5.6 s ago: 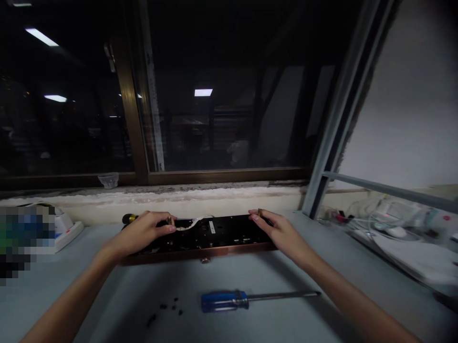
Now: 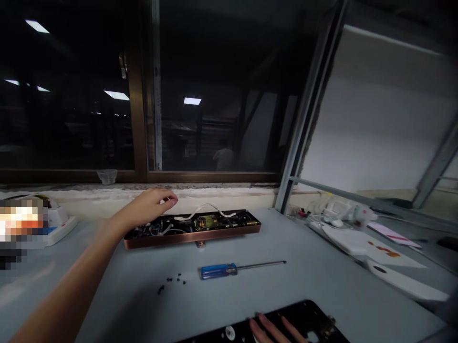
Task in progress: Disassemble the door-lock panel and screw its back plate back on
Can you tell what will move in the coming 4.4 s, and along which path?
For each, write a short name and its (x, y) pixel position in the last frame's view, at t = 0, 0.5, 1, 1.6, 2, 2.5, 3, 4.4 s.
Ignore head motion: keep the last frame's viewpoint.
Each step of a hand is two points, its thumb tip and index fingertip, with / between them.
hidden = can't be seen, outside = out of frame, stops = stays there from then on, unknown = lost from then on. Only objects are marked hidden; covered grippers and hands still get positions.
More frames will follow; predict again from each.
copper-colored door-lock panel body: (196, 229) (196, 229) (196, 229) (196, 229) (200, 225) (200, 222) stops
left hand: (178, 199)/(178, 204) (179, 207)/(182, 209) (163, 216)/(167, 220) (153, 213)/(153, 222) (142, 216)/(147, 223) (146, 208)/(149, 213) (154, 208)/(153, 211) (205, 218)/(204, 221)

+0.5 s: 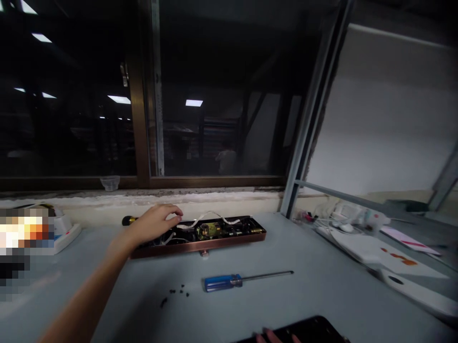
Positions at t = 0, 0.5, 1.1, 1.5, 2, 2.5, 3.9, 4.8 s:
copper-colored door-lock panel body: (200, 235) (200, 235) (200, 235) (203, 233) (202, 230) stops
left hand: (181, 216)/(184, 217) (165, 224)/(169, 227) (155, 221)/(156, 230) (144, 224)/(149, 231) (147, 216)/(151, 220) (155, 216)/(155, 218) (208, 225)/(207, 228) (199, 219)/(199, 215)

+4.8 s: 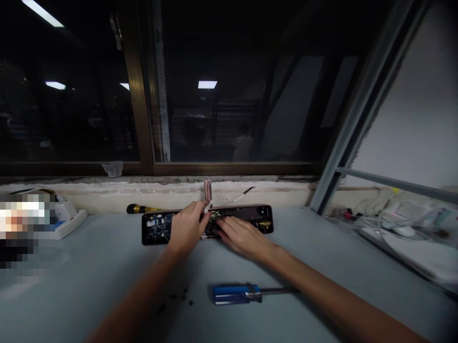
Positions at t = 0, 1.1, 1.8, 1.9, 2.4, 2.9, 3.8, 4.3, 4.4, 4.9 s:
brass-colored rectangular metal plate: (220, 223) (222, 225) (279, 254) (310, 283) (324, 328) (293, 328) (334, 338) (327, 341) (325, 340) (333, 335)
round metal spindle hub: hidden hidden hidden (235, 238) (272, 325) (269, 325) (301, 338) stops
left hand: (207, 212)/(207, 208) (210, 224)/(211, 222) (222, 229)/(222, 230) (231, 240)/(232, 245) (261, 327)/(272, 336) (273, 339)/(280, 342) (193, 268)/(199, 271) (176, 246)/(177, 247) (170, 241)/(171, 241) (160, 235)/(164, 233)
right hand: (220, 231)/(215, 224) (222, 232)/(216, 224) (278, 252)/(269, 241) (308, 281)/(296, 268) outside/(321, 336) outside/(293, 337) outside/(315, 341) outside outside (269, 226)/(265, 229)

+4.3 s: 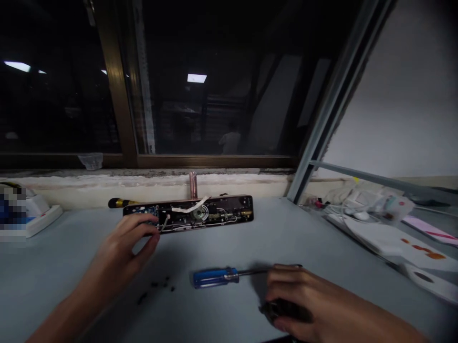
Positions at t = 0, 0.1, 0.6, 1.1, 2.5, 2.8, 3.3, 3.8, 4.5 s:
left hand: (155, 237)/(156, 237) (149, 232)/(151, 232) (140, 228)/(144, 226) (168, 218)/(163, 221) (169, 215)/(162, 228) (168, 214)/(162, 228) (169, 214)/(162, 230) (170, 221)/(161, 232) (144, 217)/(148, 214)
right hand: (273, 319)/(266, 318) (276, 323)/(265, 317) (247, 214)/(243, 217) (263, 205)/(258, 203) (261, 211)/(255, 208) (250, 215)/(247, 204) stops

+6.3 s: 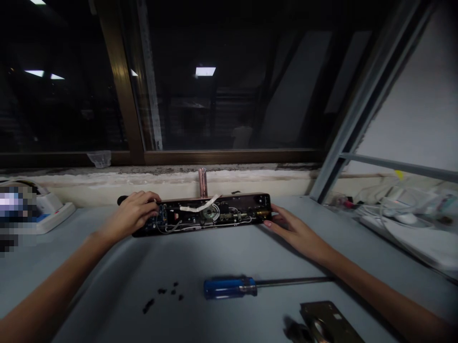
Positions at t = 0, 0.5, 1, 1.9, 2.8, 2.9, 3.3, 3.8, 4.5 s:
left hand: (156, 210)/(156, 215) (153, 215)/(155, 213) (155, 215)/(158, 212) (155, 211)/(158, 211) (154, 211)/(158, 214) (154, 210)/(157, 214) (156, 209)/(159, 214) (157, 211)/(160, 216) (154, 211)/(157, 201)

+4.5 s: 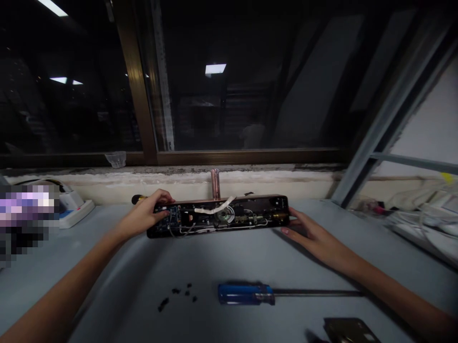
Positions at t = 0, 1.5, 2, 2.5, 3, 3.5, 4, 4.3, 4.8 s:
short gray connector cable: (179, 231) (189, 254) (192, 273) stops
left hand: (168, 210)/(171, 201) (167, 244)/(171, 253) (157, 232)/(170, 232) (169, 225)/(173, 227) (169, 222)/(170, 229) (166, 224)/(171, 226) (166, 226)/(173, 225) (167, 224)/(172, 226) (183, 223)/(188, 225)

